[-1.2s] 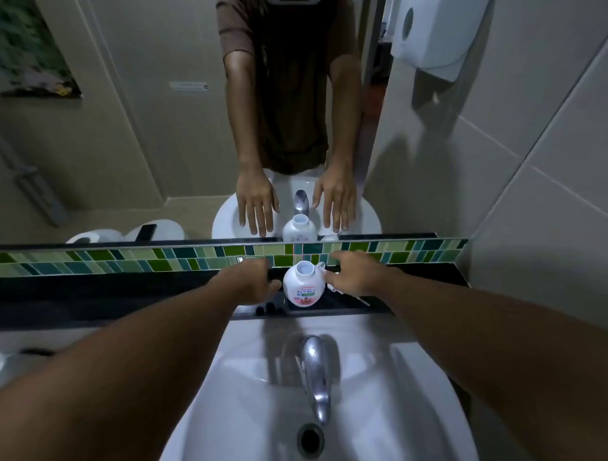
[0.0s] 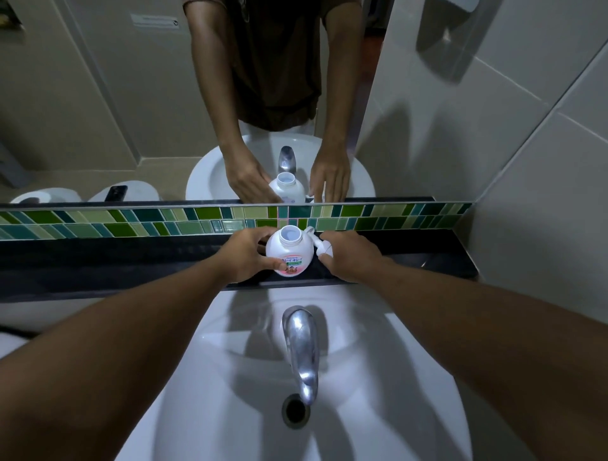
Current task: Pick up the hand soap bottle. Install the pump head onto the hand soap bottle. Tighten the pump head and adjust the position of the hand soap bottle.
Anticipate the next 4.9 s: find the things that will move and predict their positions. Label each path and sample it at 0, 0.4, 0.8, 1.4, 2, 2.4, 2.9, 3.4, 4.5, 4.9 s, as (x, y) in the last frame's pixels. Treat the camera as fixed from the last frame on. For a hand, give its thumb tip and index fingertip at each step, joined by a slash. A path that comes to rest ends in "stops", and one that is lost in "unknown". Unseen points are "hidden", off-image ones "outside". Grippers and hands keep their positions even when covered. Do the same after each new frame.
white soap pump head: (322, 246) (331, 241) (319, 177) (294, 203) (292, 214) (291, 225) stops
right hand: (321, 253)/(326, 251) (329, 255)/(338, 241) (315, 200)/(332, 186) (291, 226)/(306, 212) (289, 237)/(304, 224) (290, 249)/(304, 238) (290, 246)/(298, 235) (270, 250)/(288, 214) (274, 242)/(296, 232) (268, 240)/(296, 206)

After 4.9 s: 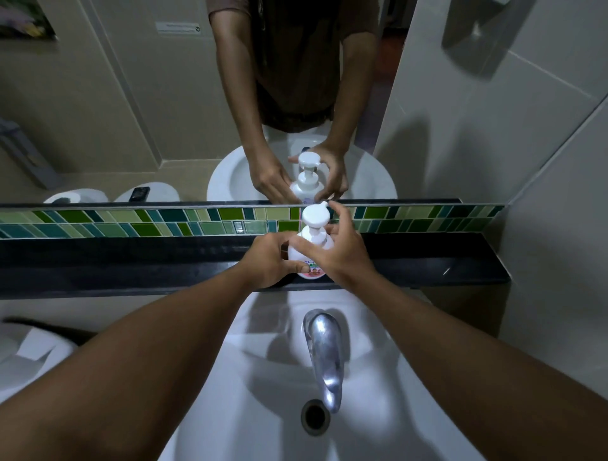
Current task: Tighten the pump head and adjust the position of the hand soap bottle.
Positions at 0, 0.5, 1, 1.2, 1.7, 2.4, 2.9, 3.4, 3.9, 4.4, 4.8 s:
right hand: (291, 241)/(319, 208) (291, 242)/(325, 234) (308, 245)/(312, 239) (306, 246)/(312, 234) (299, 244)/(312, 231) (303, 245)/(317, 197) (308, 231)/(311, 205) (305, 225)/(309, 203) (310, 225)/(308, 204) (304, 240)/(329, 191) (317, 261)/(329, 229)

